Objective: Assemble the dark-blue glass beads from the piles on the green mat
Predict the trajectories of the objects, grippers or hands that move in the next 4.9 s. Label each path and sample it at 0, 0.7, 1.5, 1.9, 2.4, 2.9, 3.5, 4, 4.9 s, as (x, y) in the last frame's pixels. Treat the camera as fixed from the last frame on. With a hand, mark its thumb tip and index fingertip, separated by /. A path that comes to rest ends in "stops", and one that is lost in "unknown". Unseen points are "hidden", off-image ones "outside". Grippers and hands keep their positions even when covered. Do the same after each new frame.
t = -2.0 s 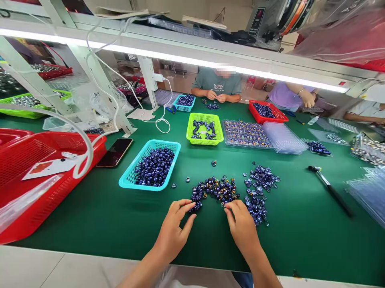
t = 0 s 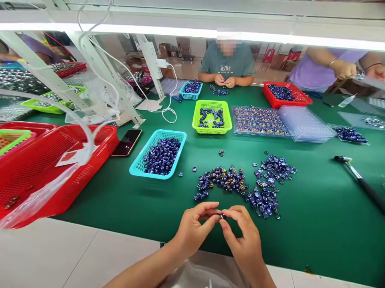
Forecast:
small gold metal bead fitting: (221, 215) (216, 217) (218, 217) (217, 222) (220, 215) (219, 218) hidden hidden hidden
dark-blue glass bead: hidden hidden (201, 205) (214, 207) (215, 211) (218, 214) (223, 211) (219, 210) (225, 213)
left hand: (219, 217)/(220, 207) (193, 201)/(198, 192) (206, 209)/(204, 200) (216, 210)/(215, 205) (214, 214)/(219, 207) (216, 216)/(225, 209) (223, 218)/(229, 212) (221, 208)/(222, 205) (229, 213)/(230, 210)
right hand: (226, 220)/(222, 215) (225, 219)/(220, 221) (222, 219)/(218, 222) (222, 223)/(218, 224) (225, 216)/(223, 220) (223, 214)/(222, 222) (223, 210)/(228, 218) (233, 216)/(229, 216) (230, 221)/(225, 216)

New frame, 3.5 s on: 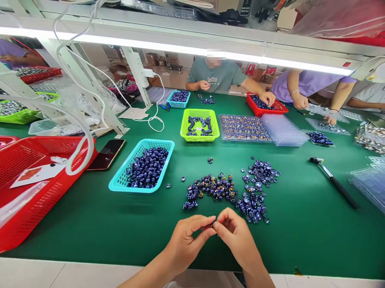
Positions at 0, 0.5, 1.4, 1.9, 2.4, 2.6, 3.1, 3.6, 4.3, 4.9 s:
dark-blue glass bead: (214, 222) (209, 221) (216, 224) (220, 224) (219, 224) (218, 225) (220, 224) (213, 231) stops
left hand: (213, 230)/(219, 222) (211, 219)/(212, 216) (219, 224)/(220, 220) (221, 224)/(224, 218) (223, 228)/(225, 222) (218, 221)/(219, 218) (213, 230)/(222, 223) (214, 223)/(217, 219) (211, 229)/(222, 221) (210, 230)/(217, 224)
right hand: (214, 221)/(218, 229) (224, 226)/(220, 226) (220, 232)/(215, 227) (228, 225)/(223, 228) (223, 223)/(222, 228) (227, 224)/(224, 227) (219, 228)/(217, 232) (223, 240)/(215, 234) (223, 234)/(218, 231) (218, 230)/(215, 229)

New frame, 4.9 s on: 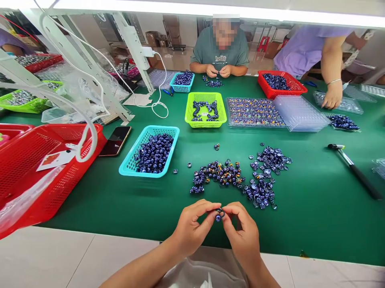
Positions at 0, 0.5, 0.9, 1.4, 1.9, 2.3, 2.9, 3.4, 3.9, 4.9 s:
dark-blue glass bead: (219, 216) (219, 216) (219, 216) (211, 202) (211, 204) (210, 203) (215, 208) (217, 210) (214, 220) (215, 218)
dark-blue bead cap: hidden hidden hidden hidden (218, 199) (220, 208) (216, 203) (218, 205) hidden hidden
left hand: (216, 214)/(224, 209) (216, 215)/(223, 212) (217, 212)/(223, 209) (214, 200)/(217, 197) (214, 202)/(215, 198) (212, 202)/(214, 197) (212, 207)/(216, 201) (213, 212)/(221, 203) (212, 216)/(221, 212) (220, 231)/(223, 204)
right hand: (225, 215)/(222, 214) (221, 212)/(218, 216) (233, 207)/(230, 206) (240, 198)/(236, 194) (222, 206)/(219, 199) (221, 211)/(220, 209) (218, 209)/(218, 203) (221, 209)/(220, 206) (218, 215)/(214, 210) (218, 221)/(212, 217)

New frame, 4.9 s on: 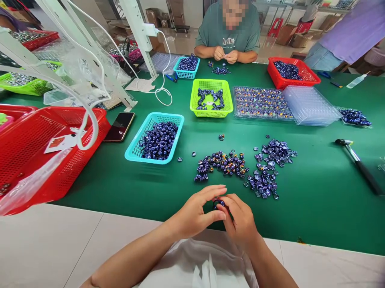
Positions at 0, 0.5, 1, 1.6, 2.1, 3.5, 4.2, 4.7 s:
dark-blue glass bead: (220, 204) (217, 207) (194, 183) hidden hidden hidden hidden hidden
small gold metal bead fitting: hidden hidden hidden hidden (222, 193) (222, 212) (216, 215) (216, 206)
dark-blue glass bead: hidden hidden hidden hidden hidden hidden (189, 182) (212, 194)
left hand: (225, 216)/(228, 192) (223, 215)/(226, 201) (190, 184)/(188, 185) (205, 178)/(208, 170) (225, 202)/(226, 195) (220, 217)/(224, 213) (193, 181)/(195, 177) (211, 196)/(215, 189)
right hand: (223, 207)/(217, 203) (219, 211)/(214, 208) (210, 202)/(208, 182) (228, 176)/(225, 179) (227, 194)/(225, 196) (223, 210)/(223, 215) (220, 212)/(220, 220) (222, 205)/(219, 209)

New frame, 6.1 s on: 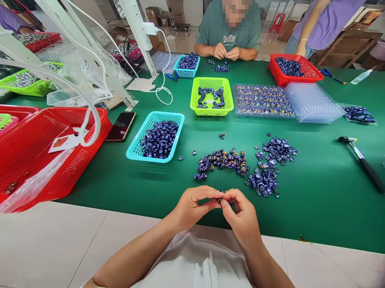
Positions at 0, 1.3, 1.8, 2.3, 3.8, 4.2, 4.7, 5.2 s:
right hand: (224, 200)/(222, 204) (224, 204)/(224, 203) (220, 207)/(219, 198) (223, 212)/(219, 206) (226, 200)/(226, 204) (233, 209)/(218, 206) (231, 206)/(224, 200) (229, 205)/(225, 199)

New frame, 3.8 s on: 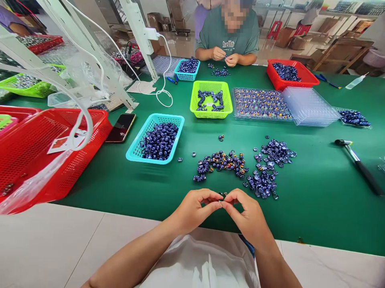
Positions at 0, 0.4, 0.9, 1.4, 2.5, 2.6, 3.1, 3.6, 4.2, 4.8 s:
dark-blue glass bead: (221, 202) (220, 200) (222, 206) (220, 201) (219, 208) (219, 208) (221, 207) (219, 207) (218, 196) (214, 197)
dark-blue bead cap: hidden hidden hidden hidden hidden hidden hidden hidden (246, 185) (226, 195)
left hand: (222, 204)/(224, 201) (219, 199)/(220, 198) (222, 203)/(221, 200) (220, 199)/(220, 197) (217, 204)/(224, 202) (217, 205)/(224, 203) (218, 204)/(223, 201) (217, 204)/(222, 203) (221, 193)/(220, 192) (220, 194)/(220, 193)
right hand: (225, 202)/(225, 206) (232, 210)/(217, 208) (230, 208)/(223, 201) (228, 207)/(224, 200) (227, 207)/(220, 202) (227, 207)/(220, 203) (225, 205)/(221, 205) (222, 203)/(220, 204) (245, 186)/(243, 183) (228, 202)/(225, 193)

